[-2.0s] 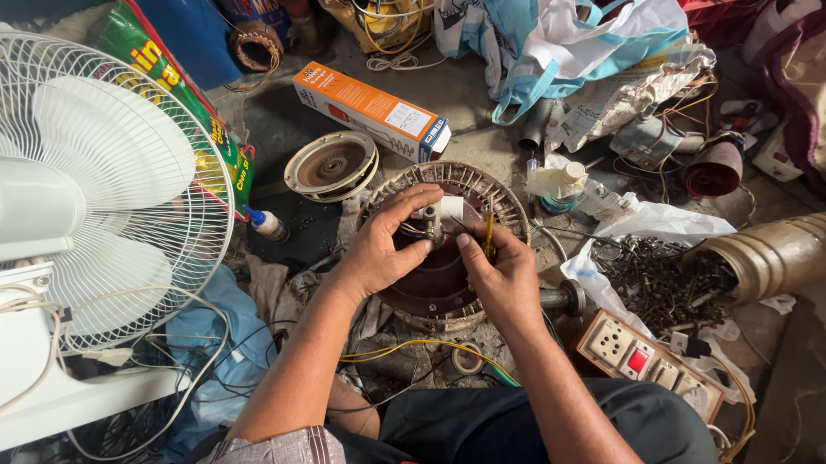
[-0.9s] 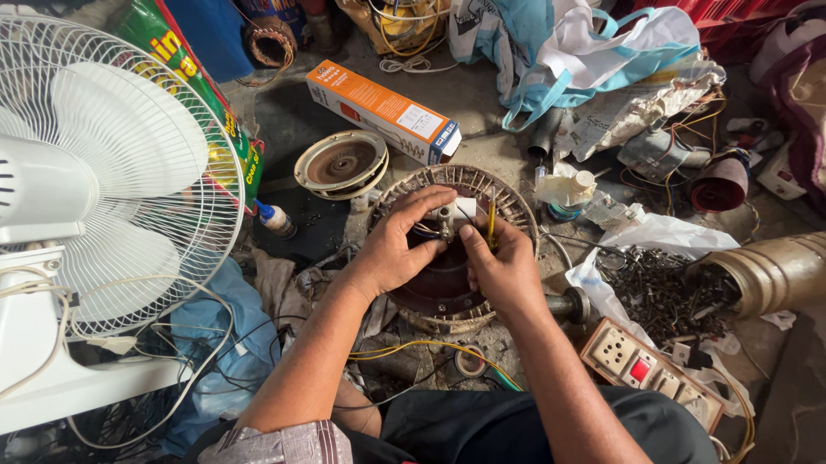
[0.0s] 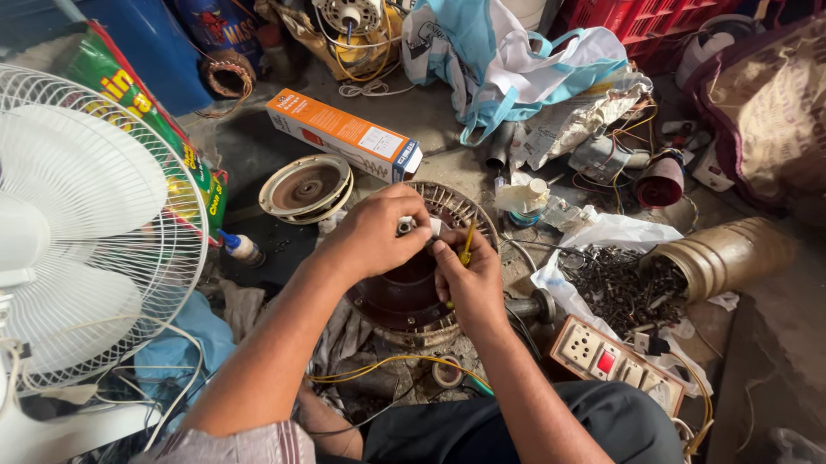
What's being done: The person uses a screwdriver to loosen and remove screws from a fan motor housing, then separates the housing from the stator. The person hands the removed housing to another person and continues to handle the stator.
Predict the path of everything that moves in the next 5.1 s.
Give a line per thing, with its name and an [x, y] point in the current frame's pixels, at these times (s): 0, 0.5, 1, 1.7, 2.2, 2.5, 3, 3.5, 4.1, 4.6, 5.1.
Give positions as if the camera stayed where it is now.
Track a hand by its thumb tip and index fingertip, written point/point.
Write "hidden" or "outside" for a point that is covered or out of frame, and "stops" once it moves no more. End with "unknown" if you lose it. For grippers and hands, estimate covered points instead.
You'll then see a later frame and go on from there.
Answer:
yellow-handled screwdriver: [466, 253] [467, 251] [478, 260] [447, 294] [446, 293] [445, 293] [439, 282] [437, 266] stops
black electrical wire: [523, 242] [520, 247] [509, 257] stops
right hand: [439, 242]/[443, 240] [438, 240]/[440, 237] [475, 276]/[470, 244] [443, 302]/[451, 281] [440, 303]/[446, 280] [441, 302]/[447, 280] [444, 286]/[442, 274] [440, 275]/[446, 277] [437, 276]/[445, 277] [448, 269]/[443, 278] [435, 273]/[438, 274]

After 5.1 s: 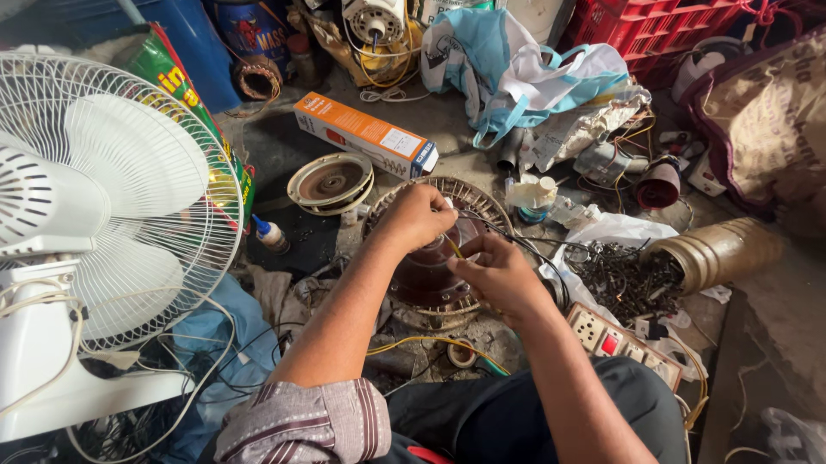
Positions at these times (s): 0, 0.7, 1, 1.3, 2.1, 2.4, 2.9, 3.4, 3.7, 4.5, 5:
yellow-handled screwdriver: [458, 254] [460, 254] [476, 275] [474, 272] [483, 281] [473, 270] [483, 279] [481, 285] [477, 278] [477, 281] [497, 228]
black electrical wire: [524, 240] [524, 240] [524, 240] [524, 240] [524, 240] [524, 240] [524, 240] [524, 240] [524, 240] [524, 240] [474, 219]
left hand: [453, 218]/[443, 220] [456, 216]/[445, 220] [457, 218]/[447, 220] [458, 218]/[447, 221] [458, 218]/[447, 220] [458, 219]/[448, 221] [458, 219]/[447, 221] [458, 221]/[448, 222] [456, 222]/[445, 223] [457, 223]/[446, 225] [384, 229]/[378, 220]
right hand: [454, 256]/[456, 259] [458, 258]/[458, 258] [466, 251]/[459, 257] [467, 251]/[461, 259] [466, 253]/[462, 259] [461, 254]/[457, 255] [467, 253]/[459, 257] [461, 256]/[460, 259] [471, 250]/[459, 257] [460, 248]/[449, 252] [478, 231]/[483, 209]

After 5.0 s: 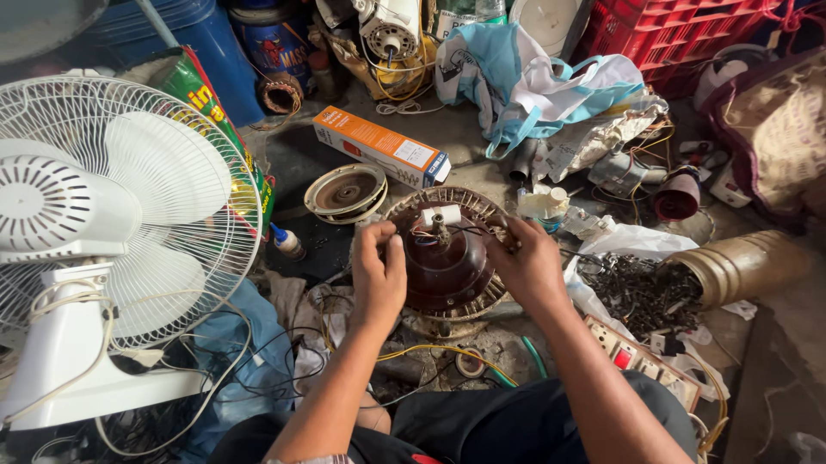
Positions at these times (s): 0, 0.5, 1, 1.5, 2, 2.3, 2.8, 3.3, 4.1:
yellow-handled screwdriver: [508, 240] [496, 241] [495, 244] [491, 278] [487, 316] [477, 295] [483, 279] [487, 271] [490, 269]
black electrical wire: [483, 231] [476, 232] [481, 238] [504, 280] [506, 290] [519, 270] [521, 264] [525, 261] [525, 253]
left hand: [397, 238]/[391, 230] [418, 245]/[414, 233] [425, 262]/[414, 240] [446, 249]/[420, 210] [446, 246]/[423, 212] [436, 253]/[427, 213] stops
right hand: [489, 242]/[496, 221] [479, 237]/[481, 226] [472, 245]/[474, 225] [474, 238]/[469, 234] [459, 302]/[458, 281] [469, 254]/[467, 245] [475, 241]/[471, 243] [475, 246]/[477, 252] [477, 246]/[480, 247]

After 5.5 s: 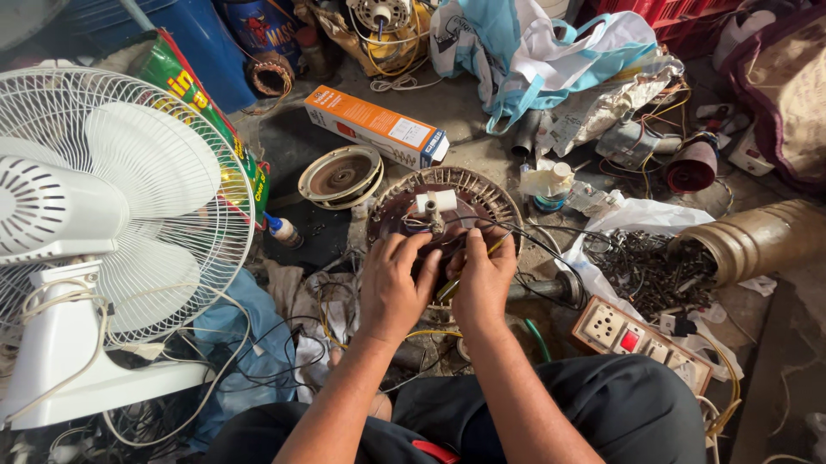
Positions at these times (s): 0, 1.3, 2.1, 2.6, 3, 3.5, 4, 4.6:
yellow-handled screwdriver: [480, 262] [474, 271] [477, 262] [477, 257] [478, 257] [478, 256] [484, 257] [469, 303]
black electrical wire: [527, 233] [528, 244] [529, 230] [530, 227] [530, 235] [533, 239] [542, 244] [535, 219]
left hand: [434, 255]/[424, 241] [436, 252]/[432, 250] [431, 233]/[430, 192] [430, 232]/[432, 190] [430, 234]/[431, 192] [438, 230]/[438, 186] [454, 224]/[447, 216] [452, 219]/[444, 217]
right hand: [475, 230]/[478, 228] [470, 232]/[474, 231] [475, 221]/[482, 226] [472, 218]/[476, 222] [467, 219]/[470, 223] [462, 219]/[467, 222] [465, 221]/[467, 223] [469, 285]/[464, 259]

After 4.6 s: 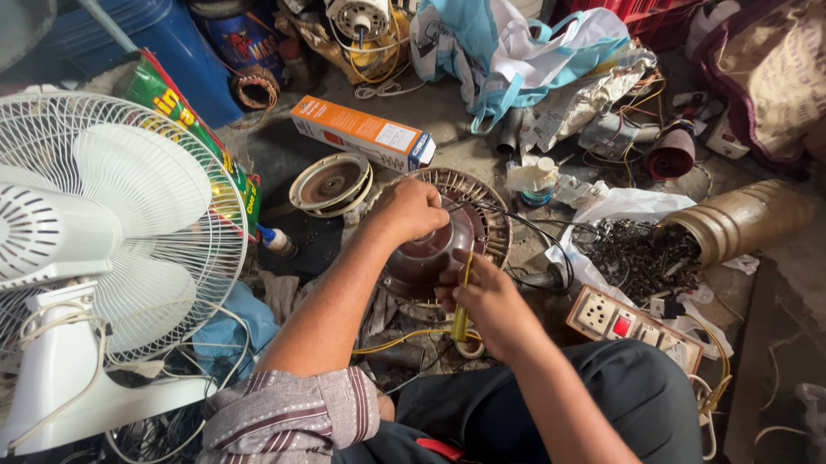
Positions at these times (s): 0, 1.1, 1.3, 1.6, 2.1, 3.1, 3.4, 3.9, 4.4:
yellow-handled screwdriver: [462, 300] [461, 263] [462, 263] [464, 263] [463, 262] [453, 238] [452, 238] [455, 241] [458, 243]
right hand: [461, 283]/[455, 258] [454, 269]/[459, 249] [456, 267]/[459, 249] [456, 268]/[461, 251] [457, 266]/[461, 249] [460, 249]/[467, 245] [461, 248]/[465, 251] [461, 246]/[461, 248] [454, 248]/[458, 246]

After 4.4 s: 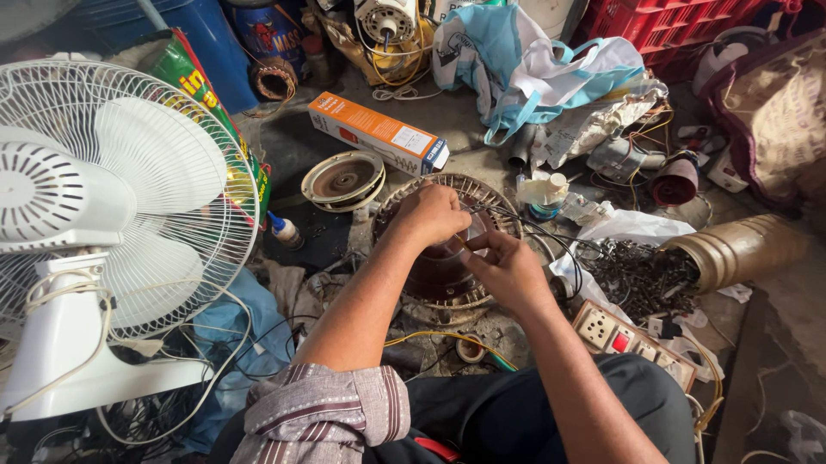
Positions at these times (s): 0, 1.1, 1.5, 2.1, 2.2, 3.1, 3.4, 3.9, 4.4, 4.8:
yellow-handled screwdriver: [466, 247] [599, 260] [622, 299] [653, 253] [599, 222] hidden hidden hidden hidden hidden
maroon ceiling fan motor with white capacitor: [441, 245] [438, 240] [438, 240] [438, 240] [437, 248] [418, 242] [416, 240] [423, 236] [433, 241] [429, 240]
black electrical wire: [532, 226] [547, 231] [592, 298] [597, 225] [525, 183] hidden hidden hidden hidden hidden
left hand: [464, 221]/[449, 221] [473, 312]/[484, 297] [564, 300]/[573, 286] [448, 274]/[447, 257] [401, 232]/[398, 228] [414, 250]/[402, 239] [390, 256]/[404, 248] [431, 262]/[425, 245] [410, 272]/[416, 237] [416, 248]/[396, 212]
right hand: [462, 251]/[465, 250] [573, 267]/[588, 280] [607, 311]/[617, 300] [630, 252]/[641, 243] [586, 229]/[592, 211] [485, 339]/[449, 319] [406, 277]/[387, 262] [543, 352]/[532, 326] [433, 322]/[418, 310] [417, 208]/[426, 187]

